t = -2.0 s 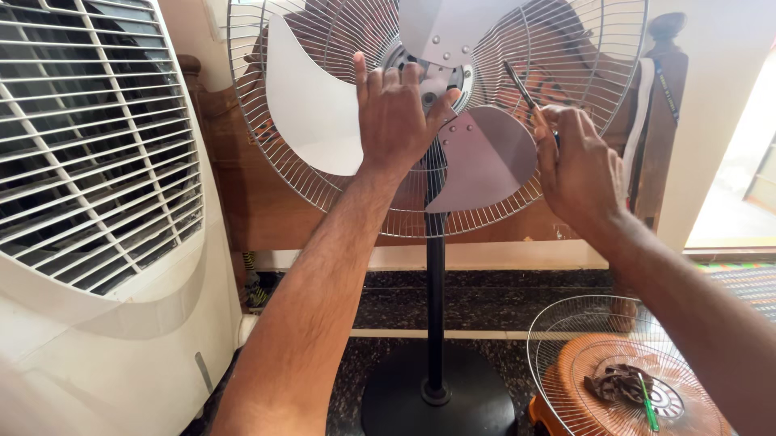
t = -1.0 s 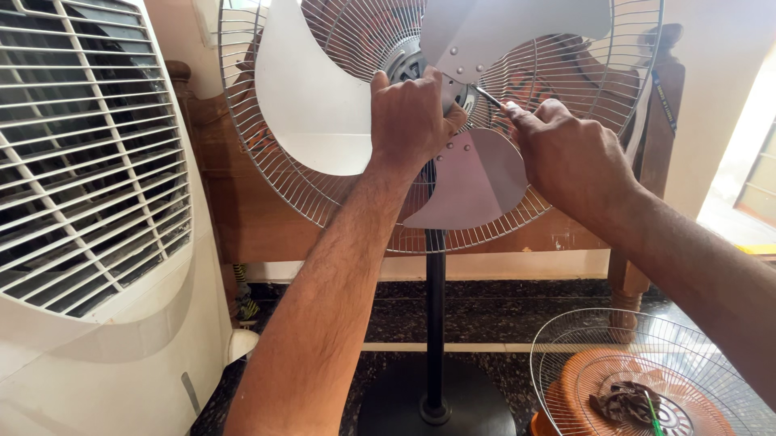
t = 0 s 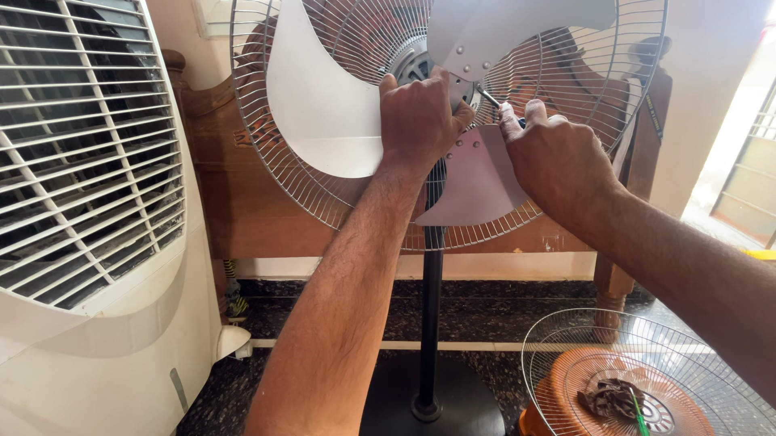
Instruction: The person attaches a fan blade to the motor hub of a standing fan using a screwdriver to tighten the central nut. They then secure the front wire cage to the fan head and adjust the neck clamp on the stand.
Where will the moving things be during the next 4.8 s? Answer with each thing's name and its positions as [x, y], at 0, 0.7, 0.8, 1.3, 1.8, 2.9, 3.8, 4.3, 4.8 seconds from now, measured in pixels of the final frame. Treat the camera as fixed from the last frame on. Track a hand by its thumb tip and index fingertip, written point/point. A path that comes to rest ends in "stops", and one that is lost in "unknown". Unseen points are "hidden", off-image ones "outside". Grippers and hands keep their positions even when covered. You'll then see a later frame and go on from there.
right hand: [527, 142]/[515, 108] [530, 143]/[513, 106] [530, 140]/[512, 107] [520, 138]/[495, 98] [525, 133]/[496, 94] [522, 129]/[494, 92] [523, 133]/[495, 92] [510, 122]/[496, 105] [512, 121]/[502, 100]

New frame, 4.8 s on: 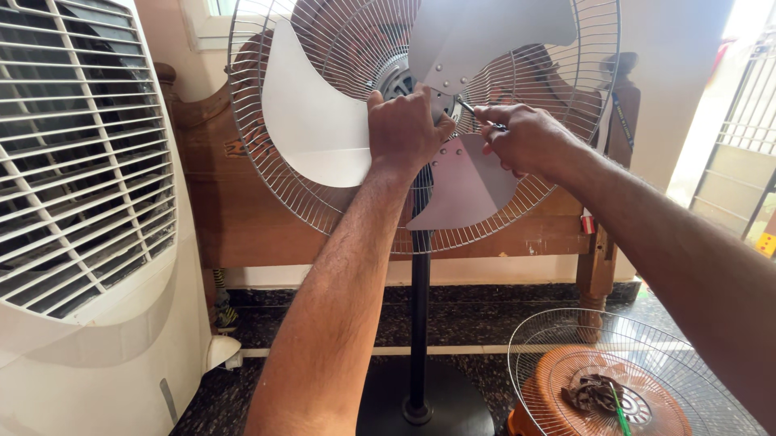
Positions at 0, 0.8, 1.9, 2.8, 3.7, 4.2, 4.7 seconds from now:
blue-handled screwdriver: [480, 115] [475, 114] [472, 115] [479, 112] [489, 118] [507, 126] [482, 87]
left hand: [447, 117]/[425, 103] [449, 120]/[425, 101] [449, 120]/[428, 104] [443, 118]/[428, 108] [448, 127]/[427, 109] [411, 162]/[391, 147] [435, 127]/[410, 123]
right hand: [486, 130]/[478, 111] [496, 136]/[474, 107] [497, 135]/[470, 104] [497, 134]/[477, 104] [495, 133]/[485, 115] [508, 150]/[491, 133] [488, 109]/[479, 75]

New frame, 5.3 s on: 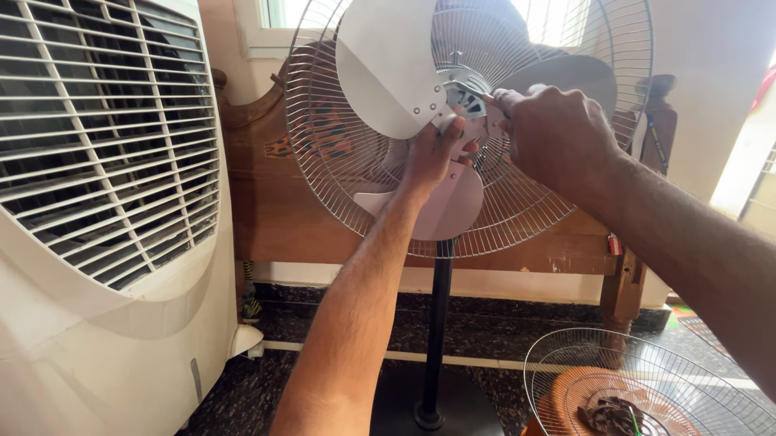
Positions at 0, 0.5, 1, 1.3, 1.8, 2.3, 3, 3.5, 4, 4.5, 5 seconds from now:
blue-handled screwdriver: [495, 101] [483, 90] [474, 90] [485, 87] [482, 89] [482, 80] [478, 87] stops
left hand: [460, 118]/[464, 116] [463, 121]/[466, 127] [465, 119]/[468, 130] [468, 119]/[468, 127] [470, 119]/[468, 128] [470, 121]/[467, 130] [467, 118]/[468, 130] [467, 119]/[468, 129] [463, 118]/[467, 126] [466, 117]/[468, 130] [467, 119]/[468, 133]
right hand: [506, 124]/[505, 98] [506, 108]/[484, 89] [483, 98]/[476, 88] [492, 87]/[495, 87] [487, 95]/[489, 91] [489, 81]/[487, 84] [483, 87]/[489, 95] [503, 104]/[492, 86] [498, 103]/[486, 85] [496, 104]/[485, 86] [493, 98]/[482, 83]

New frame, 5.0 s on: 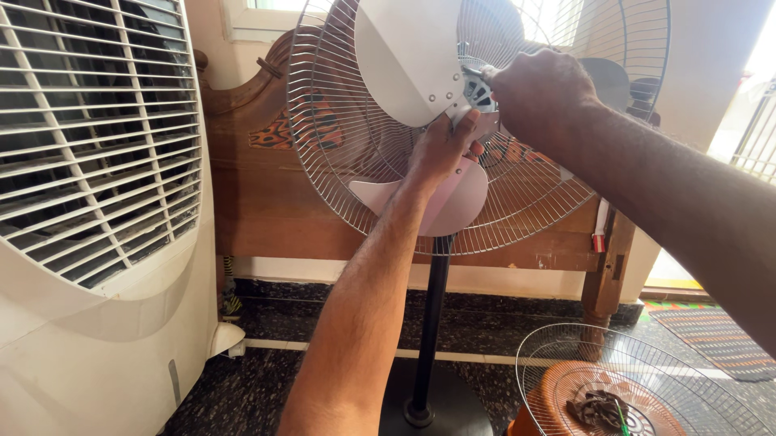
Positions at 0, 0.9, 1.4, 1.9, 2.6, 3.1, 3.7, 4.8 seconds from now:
blue-handled screwdriver: [485, 75] [484, 70] [482, 73] [486, 75] [506, 102] [448, 181] [389, 146] [405, 117]
three-wing silver fan blade: [472, 119] [472, 117] [470, 117] [472, 116] [468, 123] [462, 122] [464, 115] [455, 117]
left hand: [475, 111]/[473, 127] [475, 110]/[473, 125] [475, 107]/[473, 119] [475, 111]/[475, 118] [463, 152]/[437, 124] [438, 166]/[460, 183] [387, 156]/[383, 159] [392, 136]/[389, 135]
right hand: [505, 90]/[493, 74] [515, 88]/[496, 69] [517, 105]/[503, 78] [511, 95]/[494, 65] [508, 118]/[522, 118] [446, 192]/[455, 182] [483, 132]/[436, 99] [470, 129]/[435, 121]

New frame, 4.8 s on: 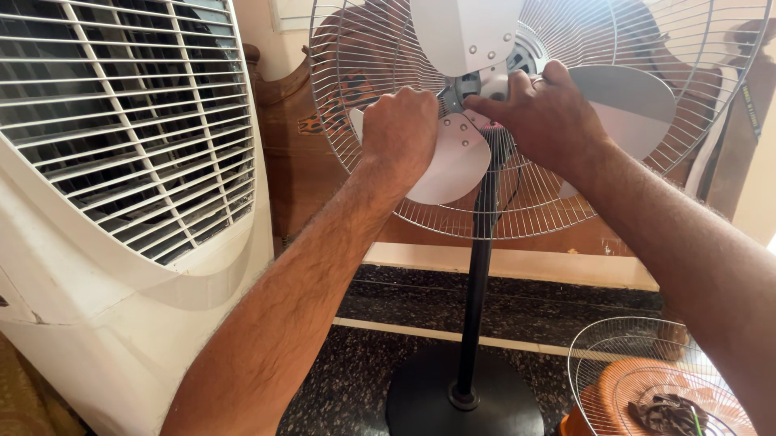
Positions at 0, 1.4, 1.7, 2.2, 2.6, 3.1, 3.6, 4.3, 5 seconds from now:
left hand: [424, 118]/[421, 117] [436, 138]/[429, 125] [441, 137]/[434, 125] [433, 132]/[426, 117] [432, 120]/[428, 116] [429, 122]/[426, 116] [427, 118]/[422, 117] [431, 118]/[417, 120] [431, 109]/[431, 113]

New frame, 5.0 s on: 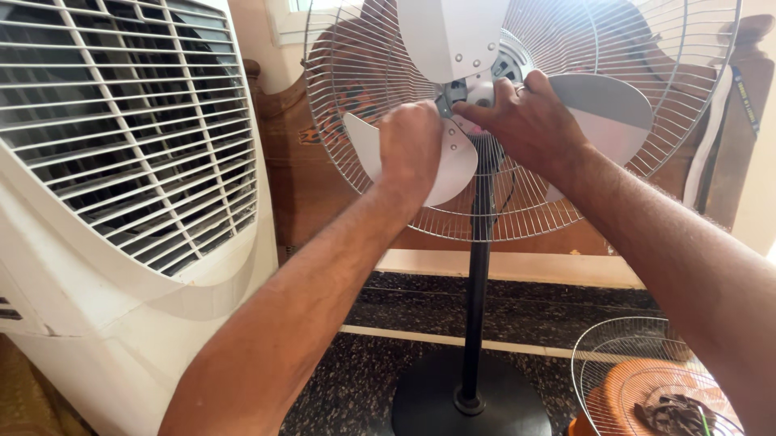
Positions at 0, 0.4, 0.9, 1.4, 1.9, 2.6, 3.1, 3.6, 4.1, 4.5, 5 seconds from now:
blue-handled screwdriver: [434, 104] [419, 112] [392, 140] [431, 162] [472, 179] [541, 194] [523, 182] [512, 166] [510, 160] [503, 161] [498, 151]
three-wing silver fan blade: [481, 101] [484, 100] [486, 104] [486, 107] [487, 108] [491, 110] [490, 109] [493, 107] stops
left hand: [424, 117]/[424, 121] [417, 124]/[409, 126] [386, 148]/[388, 162] [426, 169]/[445, 182] [486, 182]/[495, 187] [488, 119]/[467, 98] [501, 95]/[494, 101] [512, 98]/[492, 96] stops
right hand: [491, 114]/[458, 105] [493, 114]/[461, 102] [497, 117]/[461, 83] [509, 135]/[504, 79] [486, 221]/[486, 204] [555, 223]/[550, 185] [541, 209]/[516, 168] [523, 200]/[513, 158] [516, 193]/[512, 153] [512, 195]/[507, 155] [504, 181]/[504, 149]

